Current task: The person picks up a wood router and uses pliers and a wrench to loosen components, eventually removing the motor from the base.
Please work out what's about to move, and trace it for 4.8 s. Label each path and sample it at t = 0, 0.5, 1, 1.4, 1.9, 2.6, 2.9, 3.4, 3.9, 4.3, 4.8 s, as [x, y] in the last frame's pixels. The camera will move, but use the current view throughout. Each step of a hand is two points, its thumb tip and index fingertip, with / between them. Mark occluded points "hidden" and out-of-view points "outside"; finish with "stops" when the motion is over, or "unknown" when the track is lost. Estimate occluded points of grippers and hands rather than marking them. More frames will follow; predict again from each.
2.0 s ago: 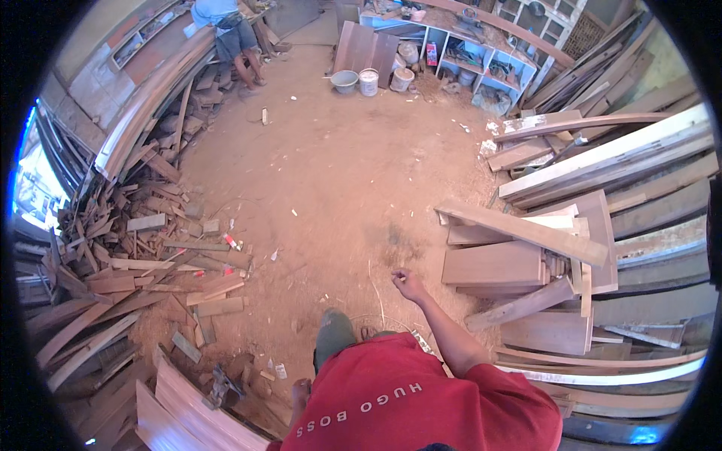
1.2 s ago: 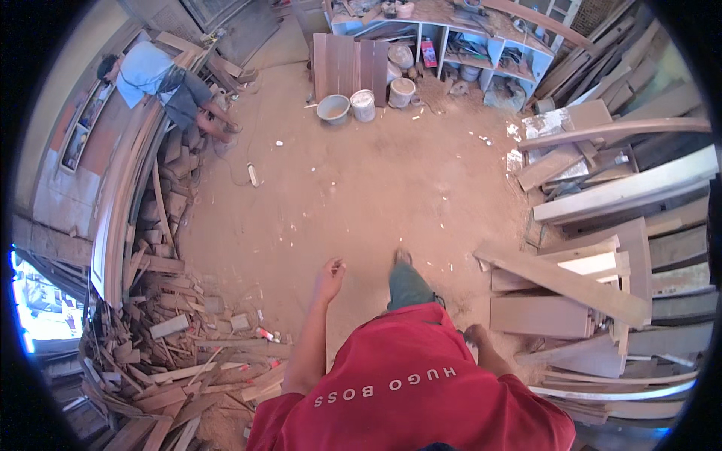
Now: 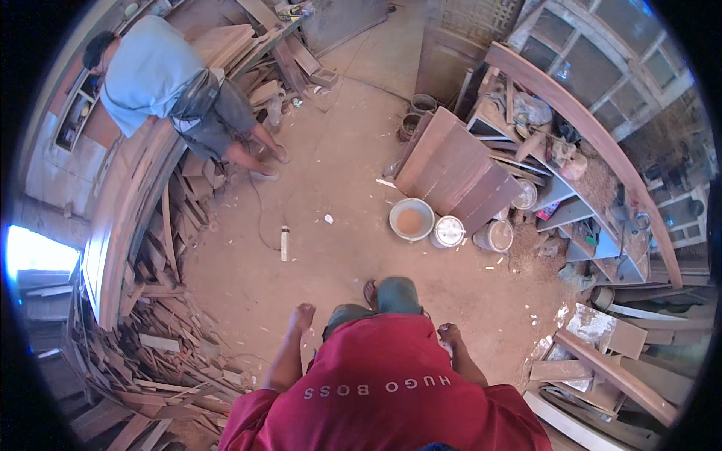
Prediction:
silver and teal wood router with white cord: hidden hidden hidden hidden [475, 78] [475, 78] [475, 78] [475, 78] [475, 78] [476, 81] [485, 66]
left hand: [307, 312]/[305, 310] [291, 205]/[290, 212] [293, 128]/[293, 132] [292, 62]/[291, 65] [321, 29]/[321, 31] [380, 1]/[380, 2] outside [432, 3]/[431, 5] [434, 20]/[433, 21] stops
right hand: [431, 326]/[433, 325] [403, 196]/[409, 198] [384, 91]/[391, 95] [381, 99]/[387, 103] [385, 36]/[388, 42] [410, 30]/[410, 35] [414, 21]/[416, 24] [445, 34]/[447, 40] [469, 76]/[478, 84] [468, 81]/[476, 89] [478, 65]/[484, 74]

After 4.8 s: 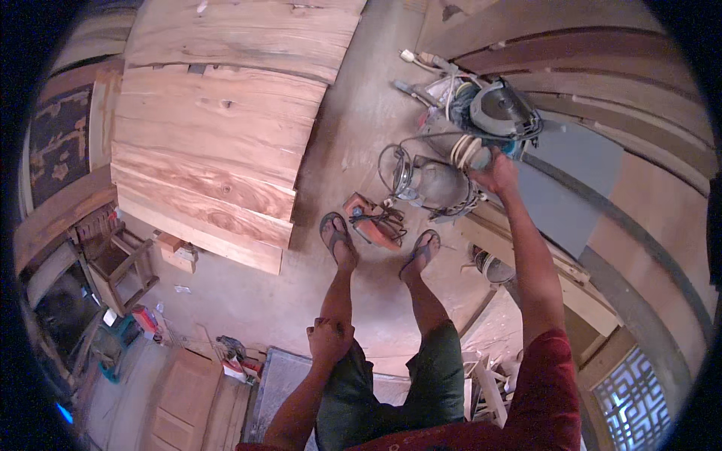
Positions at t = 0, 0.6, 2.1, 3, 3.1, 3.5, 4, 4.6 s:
silver and teal wood router with white cord: [474, 152] [484, 281] outside [604, 429] [615, 421] [645, 394] [680, 352] hidden
left hand: [346, 328]/[336, 330] [357, 326]/[342, 329] outside outside/[617, 436] [613, 446]/[626, 430] [643, 408]/[654, 395] [676, 368]/[685, 355] unknown
right hand: [469, 172]/[490, 152] [502, 289]/[515, 286] outside [580, 421]/[584, 416] [593, 417]/[597, 412] [628, 391]/[627, 388] [661, 362]/[660, 359] [688, 329]/[689, 325]

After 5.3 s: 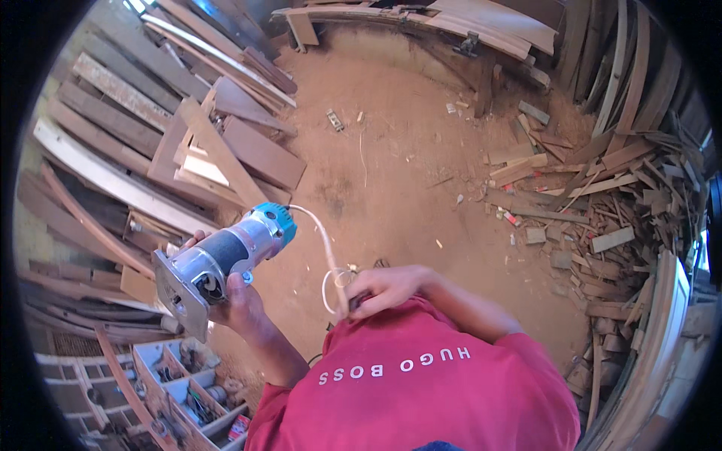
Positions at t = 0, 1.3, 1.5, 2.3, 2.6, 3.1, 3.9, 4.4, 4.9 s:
silver and teal wood router with white cord: [226, 255] [208, 60] [226, 38] outside outside outside outside outside outside
left hand: [230, 273]/[176, 250] [193, 52]/[182, 60] [220, 32]/[206, 39] outside outside outside outside outside outside
right hand: [360, 327]/[352, 324] [420, 49]/[421, 47] [405, 41]/[408, 42] outside outside outside outside/[361, 3] outside [243, 35]/[243, 43]

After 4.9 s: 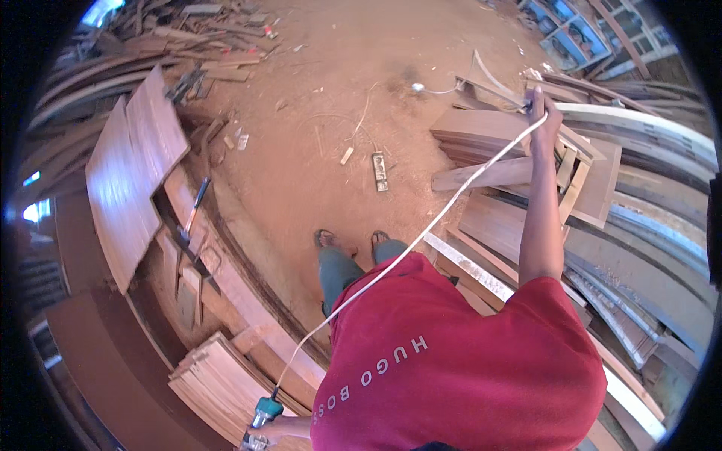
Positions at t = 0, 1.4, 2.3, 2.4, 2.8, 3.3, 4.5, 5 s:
silver and teal wood router with white cord: [262, 423] outside outside outside outside outside outside outside
left hand: [240, 414]/[244, 414] outside outside outside outside outside outside outside
right hand: [534, 89]/[528, 95] outside outside outside [548, 23]/[547, 28] [565, 8]/[566, 12] [522, 7]/[521, 7] [524, 4]/[523, 4]

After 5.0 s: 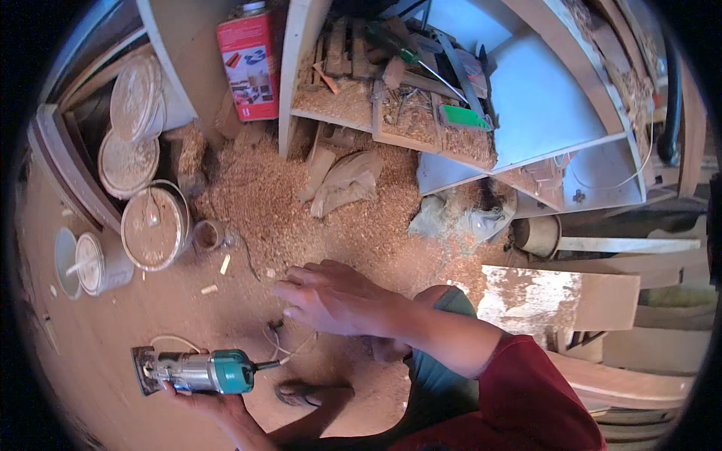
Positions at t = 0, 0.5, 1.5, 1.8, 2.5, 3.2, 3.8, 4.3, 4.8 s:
silver and teal wood router with white cord: [194, 371] [163, 330] [158, 376] [158, 364] [155, 421] [162, 409] [162, 370] [159, 369] [166, 423]
black Y-shaped socket wrench: hidden hidden [457, 1] [462, 107] [172, 329] [191, 272] [233, 223] [240, 226] [186, 295]
left hand: [166, 381]/[171, 357] [131, 342]/[134, 313] [133, 397]/[130, 365] [131, 384]/[130, 352] [138, 440]/[138, 395] [140, 424]/[146, 384] [131, 377]/[137, 348] [137, 380]/[123, 347] [151, 438]/[130, 406]
right hand: [293, 310]/[286, 291] [253, 245]/[255, 221] [476, 19]/[465, 8] [488, 133]/[467, 105] [156, 333]/[163, 334] [184, 292]/[179, 279] [208, 224]/[190, 212] [213, 220]/[216, 214] [167, 296]/[172, 303]

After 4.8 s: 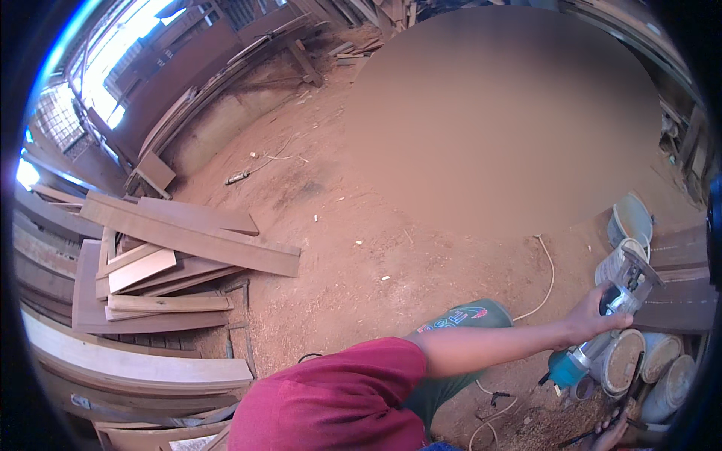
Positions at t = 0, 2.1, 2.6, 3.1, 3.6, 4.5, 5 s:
silver and teal wood router with white cord: [601, 321] [591, 323] [597, 373] [601, 363] [598, 344] [595, 359] [593, 368]
black Y-shaped socket wrench: [619, 415] [630, 395] outside [599, 449] [592, 436] [598, 432] [609, 439]
left hand: [627, 320]/[621, 290] [622, 313]/[611, 299] [617, 369]/[609, 366] [609, 373]/[614, 349] [599, 352]/[613, 318] [610, 364]/[614, 340] [616, 356]/[598, 368]
right hand: [630, 407]/[625, 405] [640, 393]/[640, 392] [611, 448]/[612, 450] [609, 440]/[608, 441] [603, 429]/[600, 428] [610, 425]/[610, 426] [614, 437]/[614, 441]

